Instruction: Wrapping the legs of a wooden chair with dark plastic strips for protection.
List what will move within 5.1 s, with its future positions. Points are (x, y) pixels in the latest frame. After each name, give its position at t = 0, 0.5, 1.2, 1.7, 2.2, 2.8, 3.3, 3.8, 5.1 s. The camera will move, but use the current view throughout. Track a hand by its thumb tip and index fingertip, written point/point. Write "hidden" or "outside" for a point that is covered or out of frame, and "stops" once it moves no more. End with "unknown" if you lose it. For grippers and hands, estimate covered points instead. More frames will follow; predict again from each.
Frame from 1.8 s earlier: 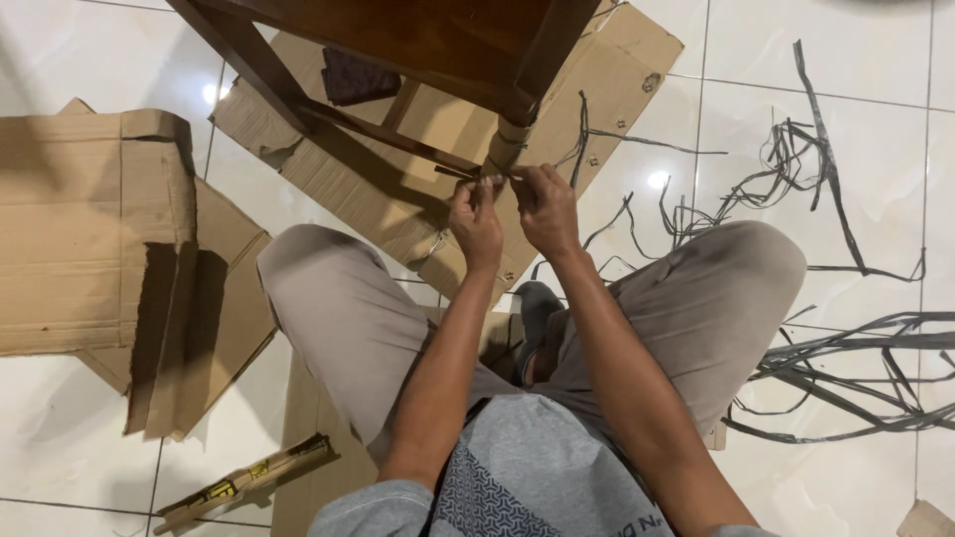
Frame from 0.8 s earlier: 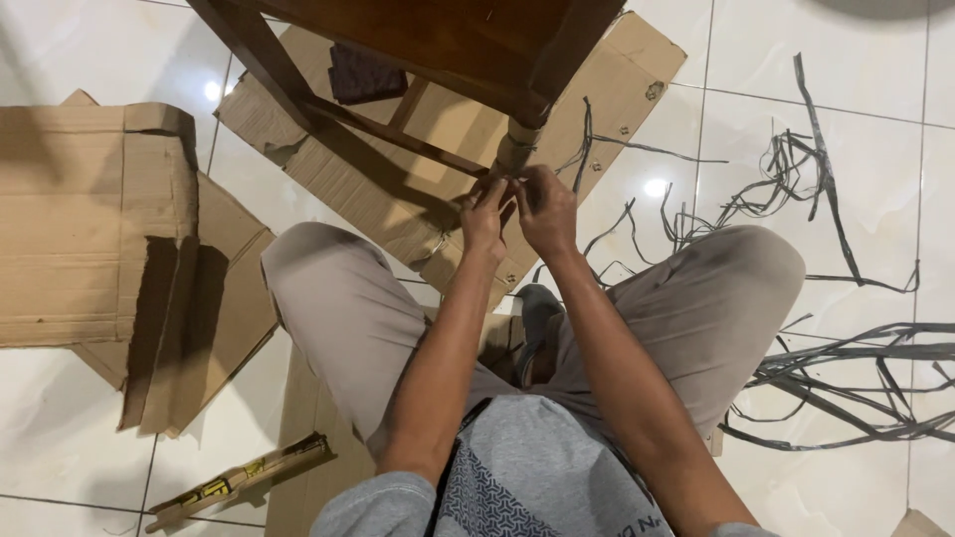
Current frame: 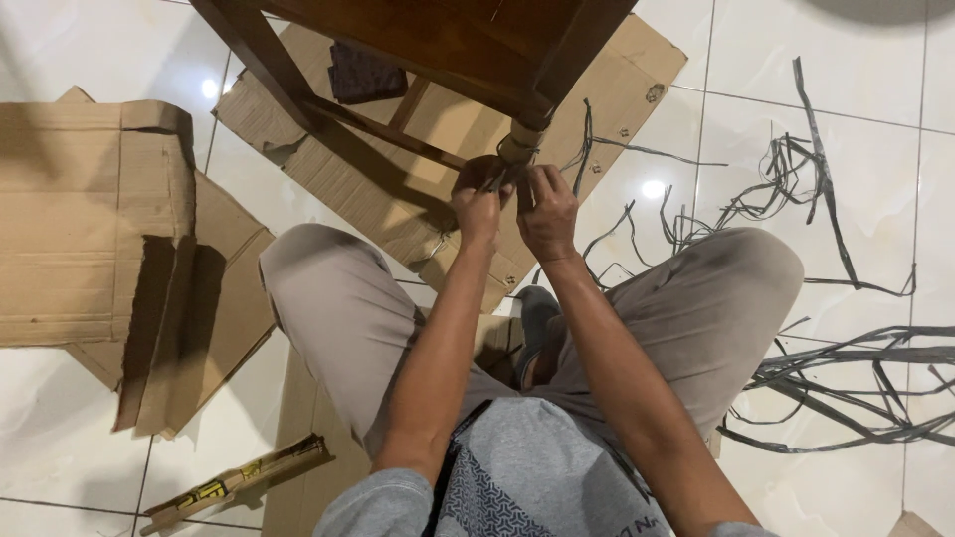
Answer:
left hand: (500, 172)/(500, 172) (510, 180)/(488, 176) (504, 181)/(496, 179) (499, 194)/(501, 184) (503, 192)/(504, 195) (511, 188)/(515, 190) (499, 185)/(503, 198) (476, 187)/(478, 193) (494, 184)/(505, 201)
right hand: (522, 175)/(520, 179) (517, 182)/(519, 181) (518, 190)/(517, 181) (518, 188)/(512, 183) (532, 183)/(532, 183) (539, 175)/(542, 177) (538, 180)/(535, 175) (528, 188)/(522, 184) (542, 188)/(534, 178)

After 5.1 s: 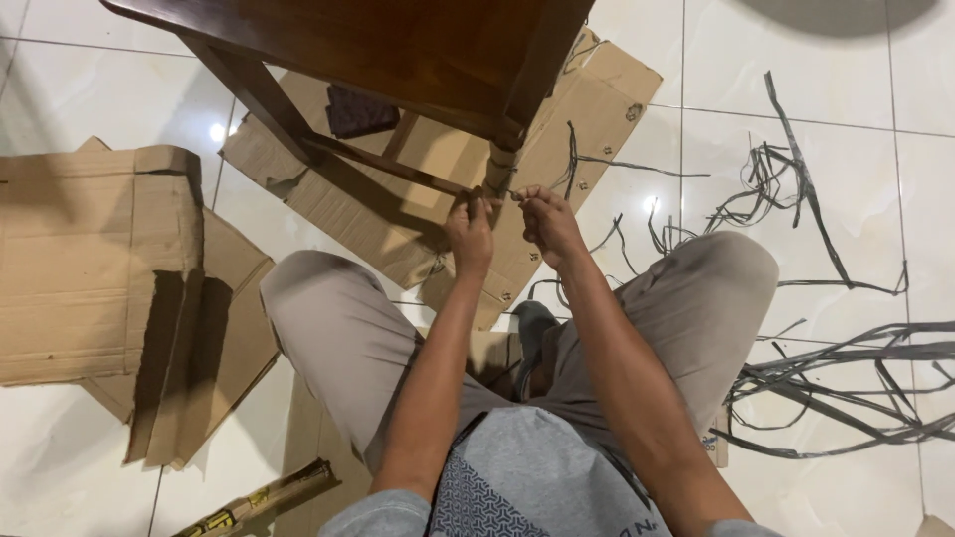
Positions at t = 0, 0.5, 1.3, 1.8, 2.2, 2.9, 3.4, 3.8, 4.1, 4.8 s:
left hand: (480, 202)/(491, 218) (481, 199)/(491, 211) (492, 203)/(490, 204) (489, 198)/(487, 211) (485, 202)/(481, 196) (500, 202)/(497, 207) (491, 201)/(486, 210) (477, 201)/(471, 208) (475, 198)/(478, 216) (496, 194)/(493, 193)
right hand: (525, 205)/(518, 195) (507, 211)/(498, 199) (501, 203)/(499, 197) (501, 210)/(499, 203) (501, 199)/(503, 201) (500, 202)/(497, 193) (494, 208)/(493, 196) (505, 204)/(506, 204) (511, 206)/(511, 212) (513, 212)/(512, 218)

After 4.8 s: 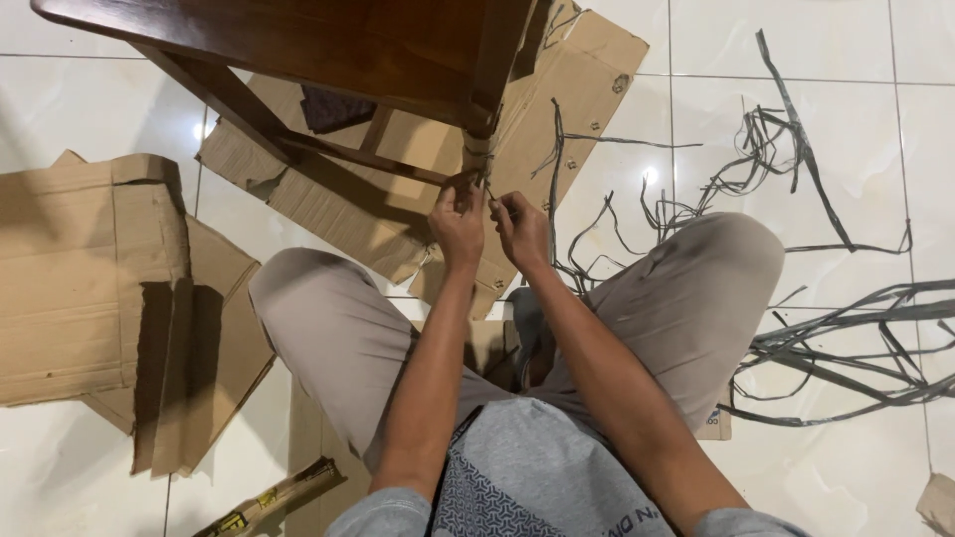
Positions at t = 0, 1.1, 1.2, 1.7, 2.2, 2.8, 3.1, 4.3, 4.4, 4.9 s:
dark plastic strip: (583, 230) (589, 253) (588, 253) (576, 255) (527, 245) (506, 237) (473, 232) (509, 164) (504, 160) (477, 159)
left hand: (475, 186)/(472, 184) (546, 280)/(545, 280) (546, 278)/(545, 277) (544, 258)/(545, 256) (522, 240)/(524, 242) (436, 230)/(429, 228) (460, 221)/(457, 226) (446, 193)/(398, 175) (457, 204)/(432, 145) (455, 175)/(449, 173)
right hand: (495, 203)/(495, 209) (576, 261)/(581, 252) (581, 256)/(582, 250) (586, 244)/(586, 233) (538, 258)/(532, 248) (577, 240)/(574, 249) (566, 224)/(568, 221) (499, 156)/(502, 159) (499, 160)/(501, 163) (487, 159)/(489, 158)

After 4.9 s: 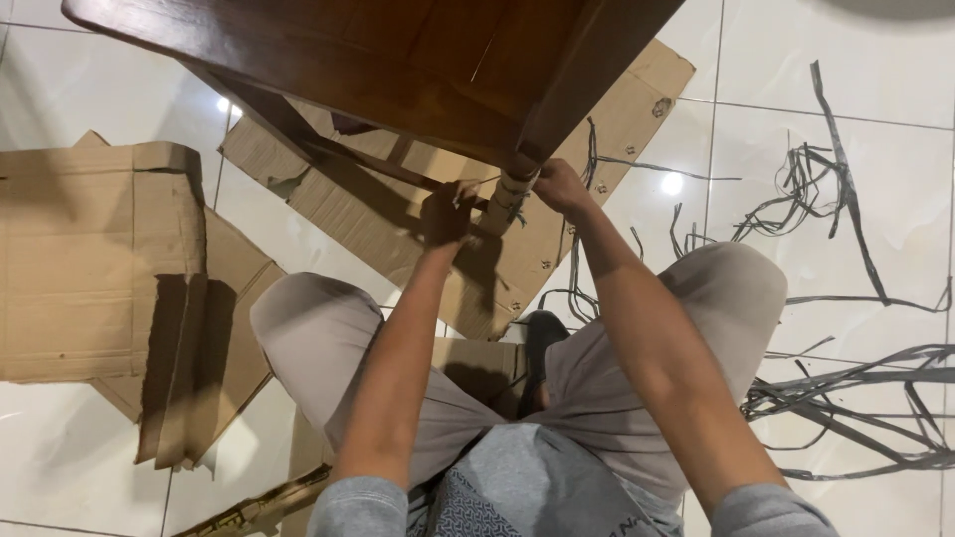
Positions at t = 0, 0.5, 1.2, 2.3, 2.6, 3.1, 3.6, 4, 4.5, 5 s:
dark plastic strip: (507, 176) (515, 183) (511, 227) stops
left hand: (482, 189)/(476, 185) (475, 229)/(461, 237) (505, 239)/(501, 237) (511, 245)/(512, 238) (507, 243)/(510, 234) (500, 230)/(494, 229) (493, 227)/(486, 231) (510, 218)/(496, 222) (502, 220)/(492, 224) (504, 237)/(499, 234)
right hand: (517, 177)/(518, 173) (540, 181)/(539, 190) (517, 239)/(518, 238) (520, 229)/(521, 228) (520, 227)/(520, 225) (515, 234)/(515, 232) (513, 229)/(520, 234) (512, 230)/(518, 236) (519, 230)/(516, 226) (513, 235)/(517, 232)

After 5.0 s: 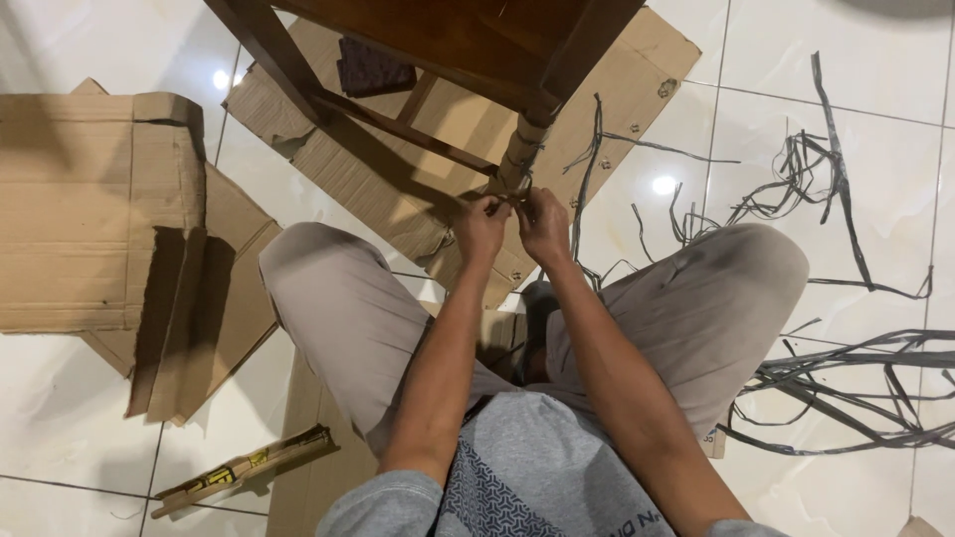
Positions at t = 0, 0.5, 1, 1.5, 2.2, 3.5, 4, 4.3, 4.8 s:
left hand: (506, 209)/(501, 207) (504, 207)/(504, 216) (484, 198)/(480, 207) (497, 191)/(486, 202) (502, 214)/(502, 209) (503, 196)/(491, 210) (501, 200)/(495, 209) (506, 198)/(496, 206) (510, 201)/(493, 211)
right hand: (516, 206)/(520, 203) (528, 197)/(537, 197) (535, 195)/(538, 196) (526, 206)/(528, 205) (512, 208)/(511, 205) (518, 197)/(526, 194) (517, 202)/(515, 200) stops

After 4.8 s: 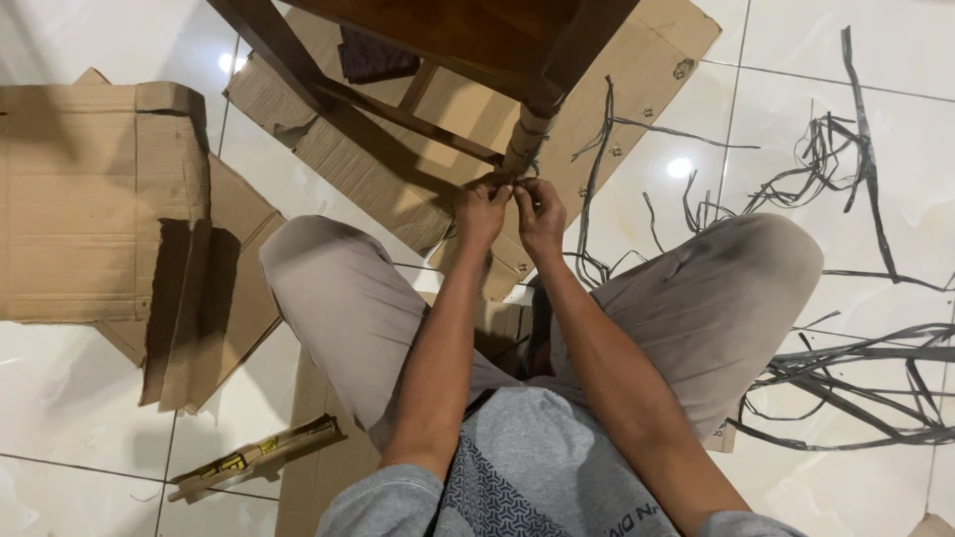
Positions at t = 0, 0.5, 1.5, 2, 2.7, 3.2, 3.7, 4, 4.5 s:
dark plastic strip: (516, 180) (512, 178) (516, 181) (516, 185) (506, 191) (510, 204) stops
thin dark plastic strip: (655, 236) (655, 236) (655, 236) (655, 236) (655, 236) (660, 247) (644, 246) (638, 246) (638, 227)
left hand: (514, 189)/(496, 199) (516, 187)/(500, 184) (502, 184)/(493, 193) (520, 186)/(511, 185) (518, 210)/(510, 217) (534, 238)/(533, 237) (535, 237)/(532, 237) (537, 235)/(535, 235) (547, 235)/(543, 237)
right hand: (518, 188)/(519, 189) (519, 186)/(519, 187) (527, 197)/(532, 203) (522, 205)/(525, 209) (583, 240)/(585, 237) (634, 258)/(636, 251) (646, 248)/(658, 241) (654, 266)/(670, 263) (626, 222)/(640, 206)

